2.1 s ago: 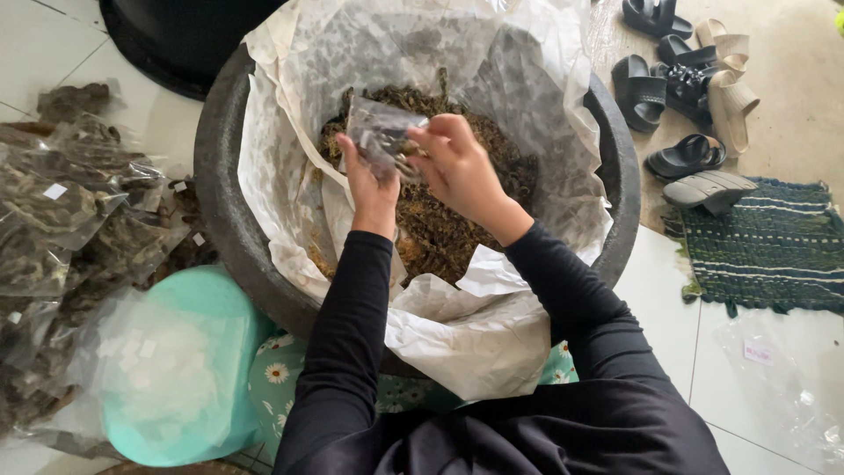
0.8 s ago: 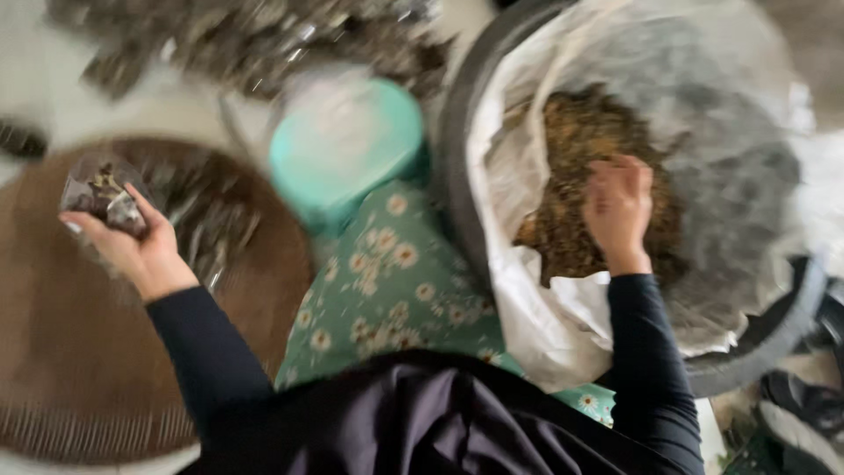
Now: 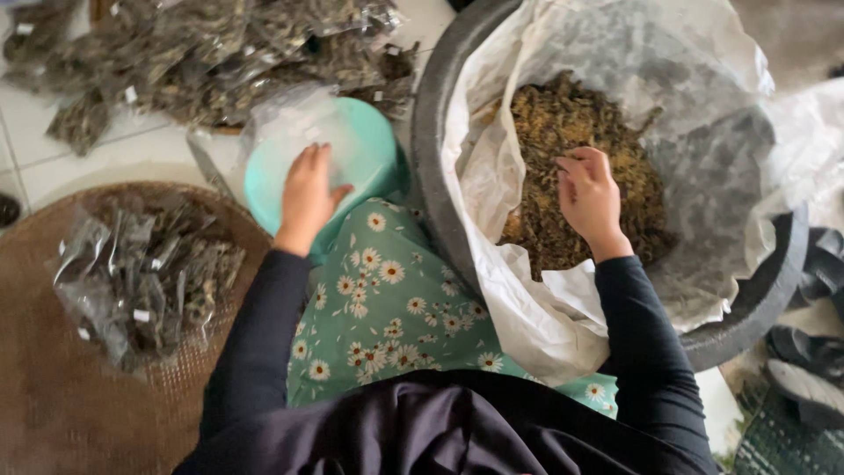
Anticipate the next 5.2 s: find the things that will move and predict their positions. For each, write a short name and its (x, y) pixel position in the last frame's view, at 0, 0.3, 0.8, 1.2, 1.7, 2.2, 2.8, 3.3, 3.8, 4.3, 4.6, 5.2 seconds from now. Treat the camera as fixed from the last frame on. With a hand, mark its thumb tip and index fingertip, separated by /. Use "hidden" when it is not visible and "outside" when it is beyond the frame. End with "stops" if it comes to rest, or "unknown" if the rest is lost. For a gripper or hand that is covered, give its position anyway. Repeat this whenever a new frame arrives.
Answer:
clear plastic bag with white label: hidden (296, 131) (602, 70) (585, 98) (574, 120) (652, 190) (537, 125) (545, 160) (552, 164) (563, 163) (567, 153) (559, 146)
handful of dried brown pieces: hidden hidden hidden hidden hidden hidden hidden hidden hidden hidden (663, 196) (673, 111)
left hand: (336, 184)/(316, 153) (335, 165)/(334, 163) (608, 84)/(572, 98) (608, 119)/(579, 115) (609, 157)/(630, 114) (646, 168)/(620, 121) (472, 86)/(483, 99) (496, 103)/(511, 120) (507, 103)/(522, 117) (508, 111)/(521, 127) (501, 121)/(502, 139) (504, 132)/(522, 152)
right hand: (565, 174)/(559, 163) (580, 170)/(578, 158) (601, 169)/(614, 137) (603, 172)/(615, 140) (615, 170)/(627, 132) (632, 178)/(658, 143) (658, 192)/(671, 190) (592, 247)/(620, 256) (595, 237)/(623, 254) (533, 278)/(544, 241) (631, 220)/(668, 183) (624, 124)/(716, 97)

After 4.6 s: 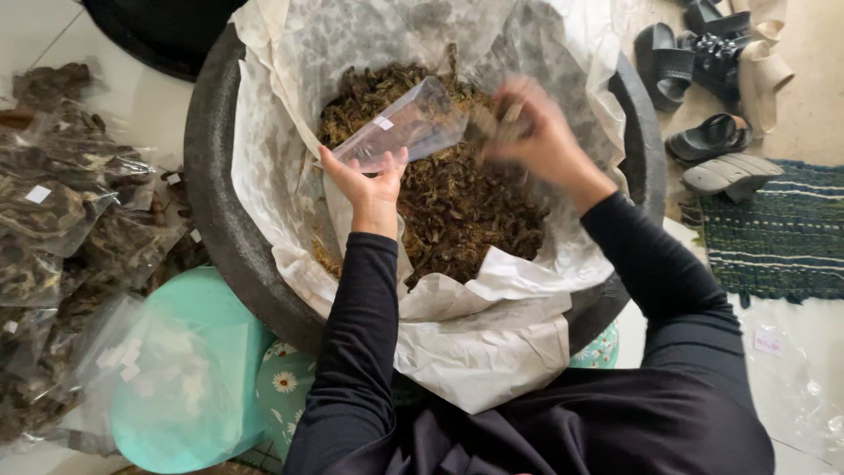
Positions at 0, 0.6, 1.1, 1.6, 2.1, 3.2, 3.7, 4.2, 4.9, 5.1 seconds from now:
clear plastic bag with white label: (400, 128) (388, 126) (382, 107) (371, 103) (370, 115) (370, 121) (380, 116) (368, 129) (404, 127) (401, 130)
handful of dried brown pieces: (498, 121) (441, 65) outside (382, 52) hidden hidden hidden hidden hidden hidden
left hand: (319, 151)/(337, 155) (331, 155)/(364, 152) (328, 140)/(355, 115) (322, 145)/(351, 111) (318, 131)/(335, 106) (310, 127)/(333, 115) (321, 131)/(343, 112) (328, 130)/(349, 108) (354, 126)/(378, 112) (359, 123)/(383, 107)
right hand: (490, 159)/(494, 109) (413, 103)/(464, 28) (452, 35)/outside (418, 96)/(412, 78) (423, 132)/(408, 103) (424, 208)/(410, 166) (477, 98)/(480, 84) (420, 126)/(394, 116) (449, 104)/(444, 91) (439, 118)/(430, 105)

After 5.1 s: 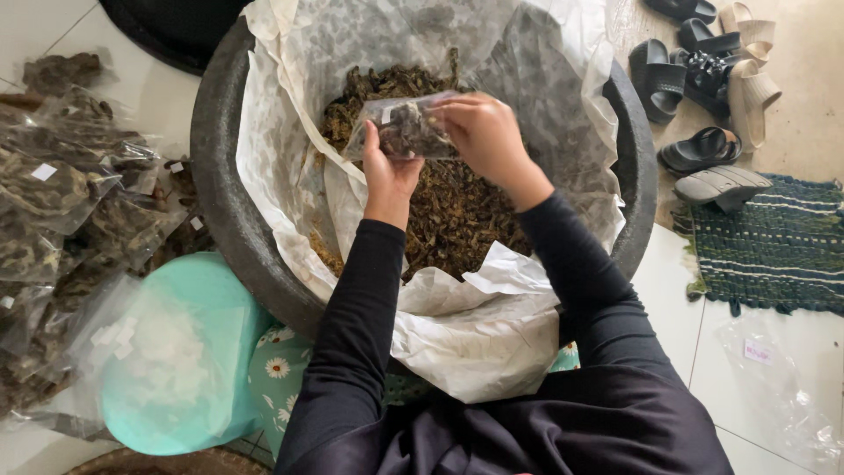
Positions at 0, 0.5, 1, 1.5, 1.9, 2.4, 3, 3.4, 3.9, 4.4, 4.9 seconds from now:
clear plastic bag with white label: (406, 128) (391, 105) (185, 172) outside outside outside hidden hidden hidden hidden hidden
clear plastic bag with white label: hidden hidden hidden hidden hidden hidden (123, 291) (312, 92) (398, 99) (500, 107) (326, 127)
left hand: (364, 122)/(388, 107) (347, 108)/(367, 87) (188, 194)/(183, 163) outside outside (135, 382)/(67, 371) (154, 302)/(148, 314) (315, 91)/(309, 111) (402, 116)/(385, 115) (486, 171)/(462, 141) (272, 108)/(268, 95)
right hand: (445, 117)/(436, 104) (440, 117)/(434, 112) (430, 104)/(423, 88) (403, 116)/(396, 97) (400, 142)/(387, 127) (397, 161)/(382, 146) (466, 121)/(461, 99) (467, 123)/(461, 109) (429, 161)/(417, 130) (472, 126)/(489, 70) (428, 243)/(393, 214)

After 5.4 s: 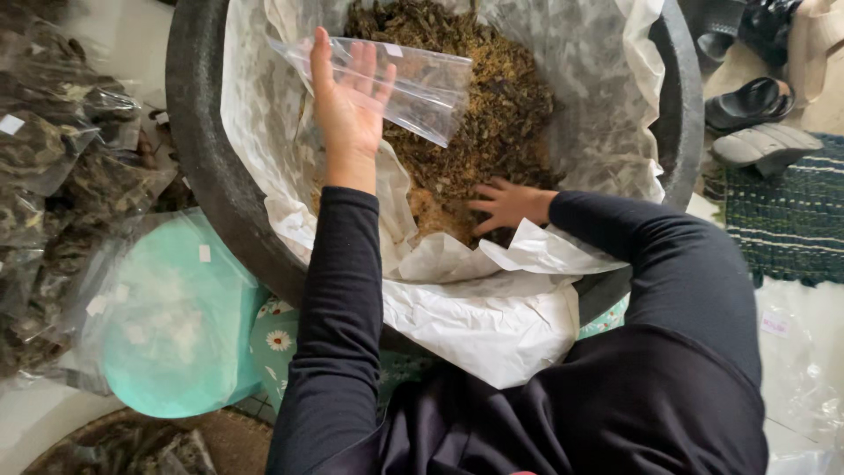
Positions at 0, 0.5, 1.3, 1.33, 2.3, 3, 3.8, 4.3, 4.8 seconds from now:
clear plastic bag with white label: (389, 86) (401, 59) (385, 53) (385, 51) (390, 49) (373, 56) (392, 49) (400, 51) (387, 45)
handful of dried brown pieces: hidden (509, 107) outside outside (441, 14) hidden hidden hidden hidden
handful of dried brown pieces: hidden hidden hidden hidden hidden hidden (561, 6) outside (398, 5)
left hand: (322, 49)/(318, 37) (318, 57)/(335, 72) (313, 79)/(351, 85) (312, 79)/(354, 85) (310, 81)/(362, 65) (301, 96)/(356, 58) (313, 90)/(364, 67) (321, 88)/(369, 77) (321, 85)/(374, 50)
right hand: (510, 233)/(470, 233) (506, 123)/(504, 87) outside outside outside (469, 237)/(489, 218) (536, 48)/(553, 1) (443, 25)/outside (428, 24)/(413, 10)

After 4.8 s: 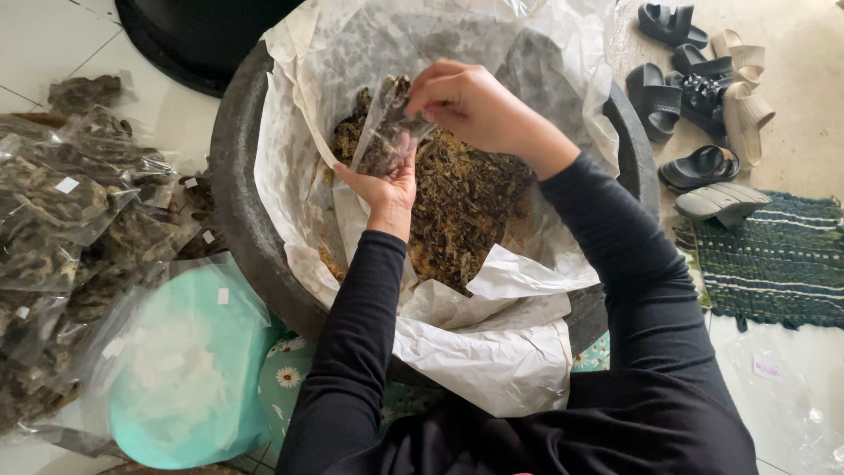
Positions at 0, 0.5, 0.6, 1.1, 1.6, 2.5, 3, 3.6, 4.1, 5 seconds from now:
clear plastic bag with white label: (390, 129) (366, 129) (362, 131) (384, 131) (390, 126) (394, 128) (320, 124) outside outside hidden
left hand: (332, 163)/(378, 134) (321, 142)/(343, 121) (316, 135)/(339, 116) (347, 118)/(364, 112) (342, 127)/(359, 113) (347, 126)/(368, 113) (287, 130)/(302, 110) outside outside (256, 269)/(248, 265)
right hand: (426, 114)/(414, 104) (415, 161)/(393, 142) (413, 172)/(390, 149) (444, 146)/(432, 136) (455, 131)/(435, 112) (443, 142)/(441, 129) (447, 126)/(439, 115) (421, 149)/(420, 149) (427, 149)/(424, 146) (420, 151)/(416, 145)

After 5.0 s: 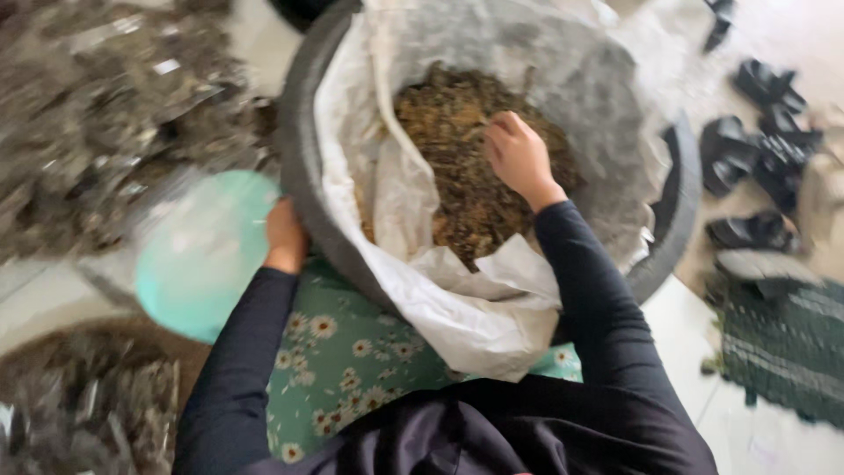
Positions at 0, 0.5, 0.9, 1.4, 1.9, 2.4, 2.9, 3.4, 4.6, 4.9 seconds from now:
clear plastic bag with white label: hidden hidden (463, 74) (454, 95) (497, 100) (513, 171) (436, 120) (458, 136) stops
handful of dried brown pieces: hidden hidden hidden hidden hidden hidden hidden hidden (593, 112) (562, 73)
left hand: (307, 210)/(301, 204) (131, 104)/(140, 100) (478, 96)/(473, 101) (485, 123)/(472, 115) (516, 160)/(532, 122) (498, 135)/(478, 108) (382, 106)/(382, 118) (412, 113)/(409, 118) (417, 118)/(414, 145) (413, 118)/(403, 155)
right hand: (488, 142)/(487, 135) (513, 140)/(512, 127) (480, 156)/(487, 111) (495, 153)/(499, 120) (527, 147)/(537, 97) (484, 160)/(483, 118) (575, 123)/(575, 134) (502, 175)/(529, 172) (578, 140)/(589, 118) (556, 106)/(556, 96)

